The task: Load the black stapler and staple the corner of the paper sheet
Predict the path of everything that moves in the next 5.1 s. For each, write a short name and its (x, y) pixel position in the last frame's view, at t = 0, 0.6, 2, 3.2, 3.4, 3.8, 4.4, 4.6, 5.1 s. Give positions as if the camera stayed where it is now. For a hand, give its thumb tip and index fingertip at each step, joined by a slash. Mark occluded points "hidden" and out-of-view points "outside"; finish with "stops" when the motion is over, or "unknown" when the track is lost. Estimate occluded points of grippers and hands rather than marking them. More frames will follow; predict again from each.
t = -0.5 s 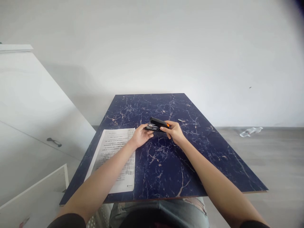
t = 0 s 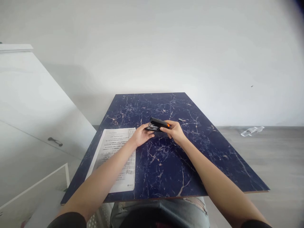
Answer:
black stapler with orange button: (159, 125) (161, 127) (160, 131) (160, 131) (160, 131) (158, 131) (200, 151) (199, 151) (203, 153)
left hand: (149, 125)/(151, 126) (145, 122)/(147, 122) (149, 124)/(149, 122) (146, 122)/(147, 124) (145, 122)/(146, 126) (143, 121)/(145, 126) (144, 122)/(145, 126) (144, 121)/(145, 126) (144, 121)/(141, 130)
right hand: (161, 128)/(160, 125) (163, 132)/(168, 130) (177, 116)/(175, 113) (186, 122)/(185, 120) (185, 119)/(183, 118) (158, 135)/(156, 129) (198, 153)/(196, 147) (198, 154)/(197, 147) (147, 125)/(154, 133)

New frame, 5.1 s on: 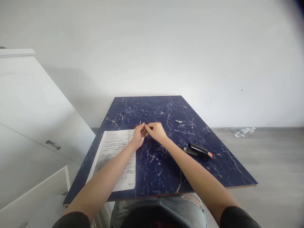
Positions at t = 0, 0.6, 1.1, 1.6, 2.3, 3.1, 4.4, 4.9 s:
black stapler with orange button: (199, 151) (199, 151) (199, 151) (199, 151) (199, 151) (199, 151) (174, 139) (160, 134)
left hand: (144, 123)/(141, 131) (145, 123)/(142, 131) (145, 123)/(143, 131) (147, 124)/(144, 132) (145, 142)/(140, 142) (148, 139)/(141, 142) (135, 120)/(133, 129) (136, 121)/(134, 129)
right hand: (147, 127)/(153, 134) (145, 125)/(147, 133) (145, 125)/(146, 133) (171, 122)/(171, 119) (129, 127)/(128, 123) (150, 143)/(147, 140) (173, 143)/(175, 138) (159, 138)/(160, 134)

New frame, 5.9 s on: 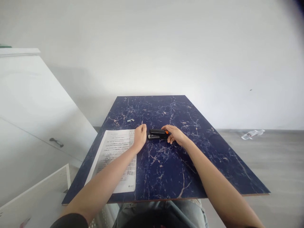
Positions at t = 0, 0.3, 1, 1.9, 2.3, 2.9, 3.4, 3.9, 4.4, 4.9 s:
longer strip of staples: (129, 120) (129, 120) (129, 120) (129, 120) (129, 120) (129, 122) (129, 123) (137, 122) (144, 124) (144, 123)
left hand: (145, 124)/(144, 132) (144, 124)/(145, 132) (144, 124)/(145, 130) (147, 138)/(146, 136) (143, 135)/(140, 134) (130, 124)/(131, 121) (129, 125)/(131, 122) (139, 123)/(139, 120) (143, 125)/(144, 123) (143, 124)/(145, 121)
right hand: (167, 126)/(163, 129) (165, 128)/(161, 130) (165, 125)/(161, 130) (160, 136)/(160, 132) (160, 136)/(160, 133) (161, 136)/(162, 133) stops

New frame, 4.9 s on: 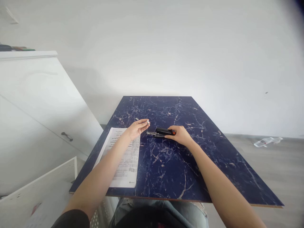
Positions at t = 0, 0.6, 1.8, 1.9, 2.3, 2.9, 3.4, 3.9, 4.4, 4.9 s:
longer strip of staples: (148, 122) (150, 127) (152, 133) (152, 132) (152, 133) (152, 133) hidden hidden hidden hidden
left hand: (147, 123)/(148, 120) (152, 130)/(152, 127) (151, 135)/(152, 133) (151, 135)/(152, 133) (151, 135)/(154, 133) (149, 131)/(149, 128) (152, 133)/(150, 129) (153, 130)/(152, 128) (155, 132)/(154, 130) (152, 127)/(150, 131)
right hand: (167, 136)/(168, 133) (166, 136)/(168, 133) (166, 136)/(168, 133) (167, 136)/(168, 133) (167, 136)/(168, 133) (171, 126)/(170, 127) (174, 123)/(169, 130) (173, 124)/(168, 129) (171, 126)/(168, 129) (171, 127)/(168, 129)

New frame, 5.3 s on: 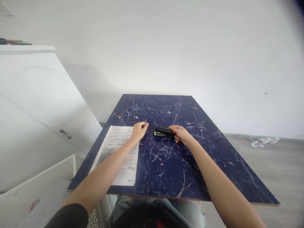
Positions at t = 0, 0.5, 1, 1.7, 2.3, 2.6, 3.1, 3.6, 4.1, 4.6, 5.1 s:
black stapler with orange button: (164, 132) (164, 132) (160, 131) (196, 148) (193, 150) (198, 152) stops
left hand: (148, 123)/(143, 130) (149, 125)/(145, 131) (149, 125)/(145, 131) (149, 126)/(144, 132) (149, 126)/(145, 132) (149, 127)/(146, 133) (150, 132)/(148, 135) (150, 131)/(148, 135) (150, 131)/(148, 136) (141, 117)/(137, 123) (135, 112)/(131, 119)
right hand: (169, 127)/(168, 129) (172, 123)/(171, 122) (159, 132)/(155, 126) (195, 148)/(192, 139) (191, 145)/(192, 141) (168, 131)/(173, 139) (150, 127)/(154, 133) (151, 127)/(154, 133) (150, 127)/(154, 133) (139, 136)/(139, 128) (135, 142)/(133, 130)

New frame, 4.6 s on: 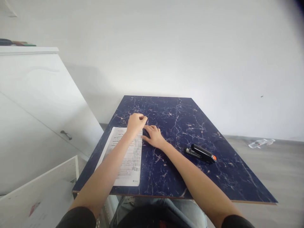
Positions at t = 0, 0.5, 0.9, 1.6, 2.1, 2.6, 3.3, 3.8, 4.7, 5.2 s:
black stapler with orange button: (201, 153) (201, 153) (201, 153) (201, 153) (201, 153) (201, 153) (201, 153) (201, 153) (180, 145) (179, 144)
printed paper sheets: (122, 155) (124, 159) (126, 161) (152, 135) (153, 124) (153, 123) (152, 122) (152, 124) (154, 124) (154, 125)
left hand: (145, 119)/(142, 125) (140, 114)/(137, 121) (140, 115)/(136, 122) (145, 124)/(145, 122) (143, 124)/(144, 121) (144, 125)/(145, 121) (144, 124)/(144, 120) (145, 125)/(145, 121) (144, 123)/(146, 122) (146, 124)/(147, 123)
right hand: (143, 137)/(143, 130) (139, 144)/(137, 132) (143, 135)/(141, 135) (168, 116)/(165, 117) (165, 120)/(163, 118) (165, 121)/(163, 119) (163, 123)/(163, 122) (180, 126)/(180, 125) (181, 147)/(176, 140) (178, 143)/(175, 138)

